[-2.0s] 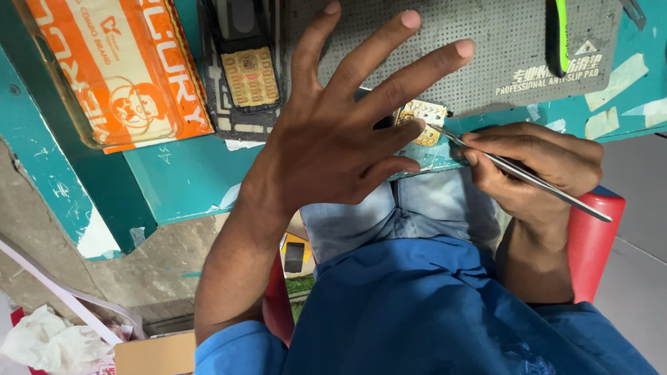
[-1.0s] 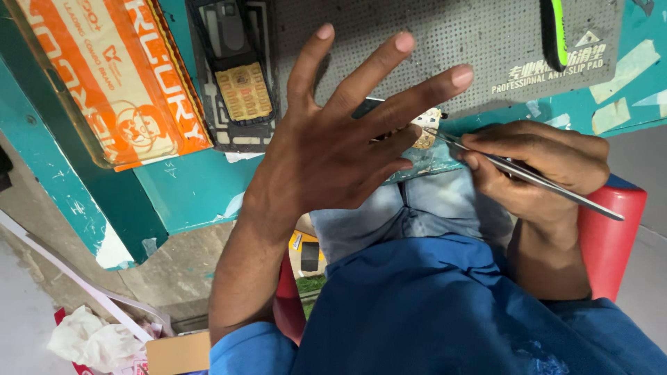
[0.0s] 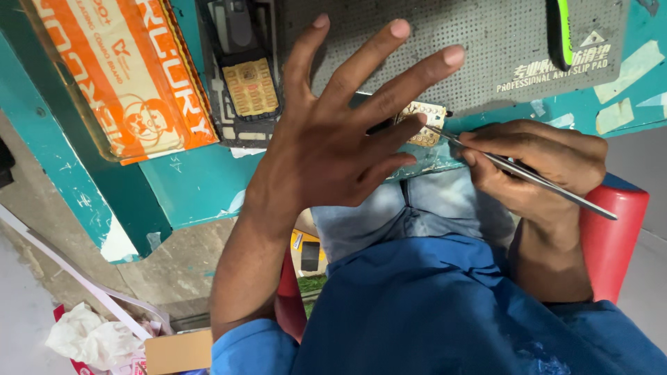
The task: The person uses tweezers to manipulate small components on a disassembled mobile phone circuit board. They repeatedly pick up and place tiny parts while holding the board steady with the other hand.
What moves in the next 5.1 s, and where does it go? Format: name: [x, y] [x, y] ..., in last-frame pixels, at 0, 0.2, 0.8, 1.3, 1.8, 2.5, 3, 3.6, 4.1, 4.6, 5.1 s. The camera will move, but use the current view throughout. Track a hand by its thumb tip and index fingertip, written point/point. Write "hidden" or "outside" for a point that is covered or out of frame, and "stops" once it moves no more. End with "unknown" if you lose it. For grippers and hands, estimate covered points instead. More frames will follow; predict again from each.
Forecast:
metal tweezers: [521, 173] [522, 174] [519, 173] [513, 175] [515, 175] [514, 191] [502, 127] [510, 114] [510, 102] [525, 110] [536, 122]
gold and white phone circuit board: [422, 122] [421, 125] [415, 127] [413, 128] [412, 127] [421, 172] [409, 135] [411, 127] [409, 131] [411, 125] [413, 121]
left hand: [410, 173]/[410, 133] [409, 159]/[407, 110] [398, 160]/[396, 107] [395, 154]/[396, 106] [394, 153]/[397, 105] [408, 198]/[414, 147] [391, 161]/[397, 111] [389, 153]/[397, 103] [388, 155]/[397, 108] [390, 150]/[399, 101] [390, 148]/[400, 96]
right hand: [462, 140]/[473, 133] [464, 143]/[474, 133] [461, 145]/[475, 130] [457, 146]/[468, 133] [457, 149]/[474, 131] [484, 182]/[478, 158] [467, 115]/[476, 96] [465, 99]/[479, 77] [471, 89]/[482, 69] [477, 99]/[479, 72] [483, 99]/[484, 70]

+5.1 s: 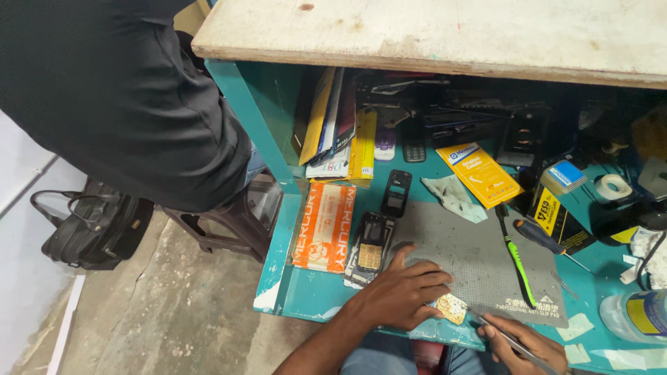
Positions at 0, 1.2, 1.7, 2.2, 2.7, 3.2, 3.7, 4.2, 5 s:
metal tweezers: [518, 348] [519, 346] [506, 355] [508, 359] [500, 356] [498, 354] [499, 355] [499, 355] [504, 356]
right hand: [486, 325]/[485, 311] [490, 319]/[488, 306] [478, 329]/[483, 314] [473, 332]/[477, 325] [468, 329]/[473, 323] [466, 329]/[469, 322] [465, 329]/[470, 325] [466, 328]/[471, 324] [468, 329]/[475, 327]

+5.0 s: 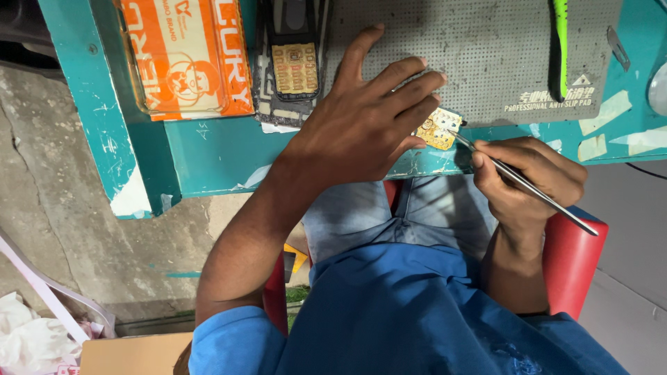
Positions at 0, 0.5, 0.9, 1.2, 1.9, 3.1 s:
metal tweezers: [522, 182] [517, 182] [519, 183] [539, 181] [551, 186] [523, 185]
right hand: [471, 146]/[484, 142] [466, 145]/[478, 140] [469, 144]/[482, 140] [491, 145]/[502, 140] [507, 156]/[524, 141] [476, 149]/[486, 144]

